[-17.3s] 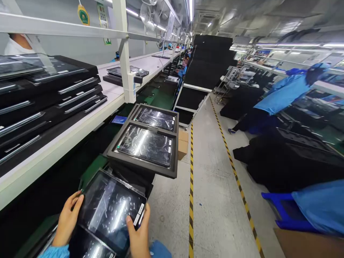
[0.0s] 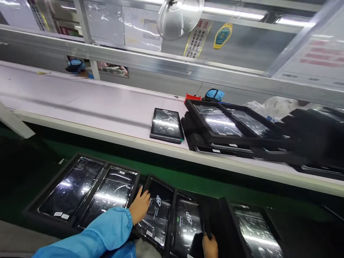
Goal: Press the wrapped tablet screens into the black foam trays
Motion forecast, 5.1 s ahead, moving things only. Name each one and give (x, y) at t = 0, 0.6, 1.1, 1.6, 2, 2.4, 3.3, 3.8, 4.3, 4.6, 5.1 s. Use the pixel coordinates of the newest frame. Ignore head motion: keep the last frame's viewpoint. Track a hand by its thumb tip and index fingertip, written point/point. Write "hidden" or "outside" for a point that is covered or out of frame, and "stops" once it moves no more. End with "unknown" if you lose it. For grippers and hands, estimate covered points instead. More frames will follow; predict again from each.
black foam tray with two tablets: (173, 221) (169, 215) stops
left hand: (148, 207)/(150, 203) (101, 169)/(102, 162) (102, 170)/(104, 164) (101, 170)/(103, 164) (101, 169)/(103, 164) (101, 170)/(103, 164) (101, 170)/(102, 164) (101, 169)/(102, 164) (101, 169)/(102, 164) (100, 170)/(102, 164) (49, 188)/(43, 191)
right hand: (207, 232)/(208, 232) (129, 188)/(131, 180) (129, 188)/(132, 181) (131, 186)/(131, 181) stops

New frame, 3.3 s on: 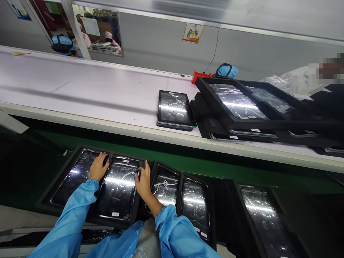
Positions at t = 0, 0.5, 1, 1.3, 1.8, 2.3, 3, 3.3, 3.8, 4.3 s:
black foam tray with two tablets: (99, 186) (99, 186) (99, 186) (99, 186) (99, 184) (139, 183) (181, 204) stops
left hand: (107, 161)/(108, 155) (107, 161)/(108, 155) (107, 161)/(108, 155) (107, 161)/(107, 155) (59, 181)/(54, 185) (95, 181)/(91, 184) (146, 200)/(144, 189) (151, 182)/(147, 178) (148, 182)/(144, 176) (120, 176)/(122, 174)

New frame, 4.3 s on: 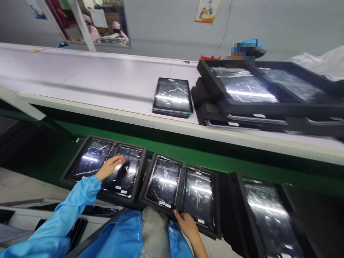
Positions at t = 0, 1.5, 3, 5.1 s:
black foam tray with two tablets: (106, 166) (106, 166) (106, 166) (162, 174)
left hand: (121, 160)/(124, 159) (113, 147)/(115, 143) (113, 147)/(115, 143) (125, 166)/(125, 165)
right hand: (173, 208)/(179, 222) (135, 161)/(140, 154) (135, 160)/(139, 154) (209, 191)/(208, 186)

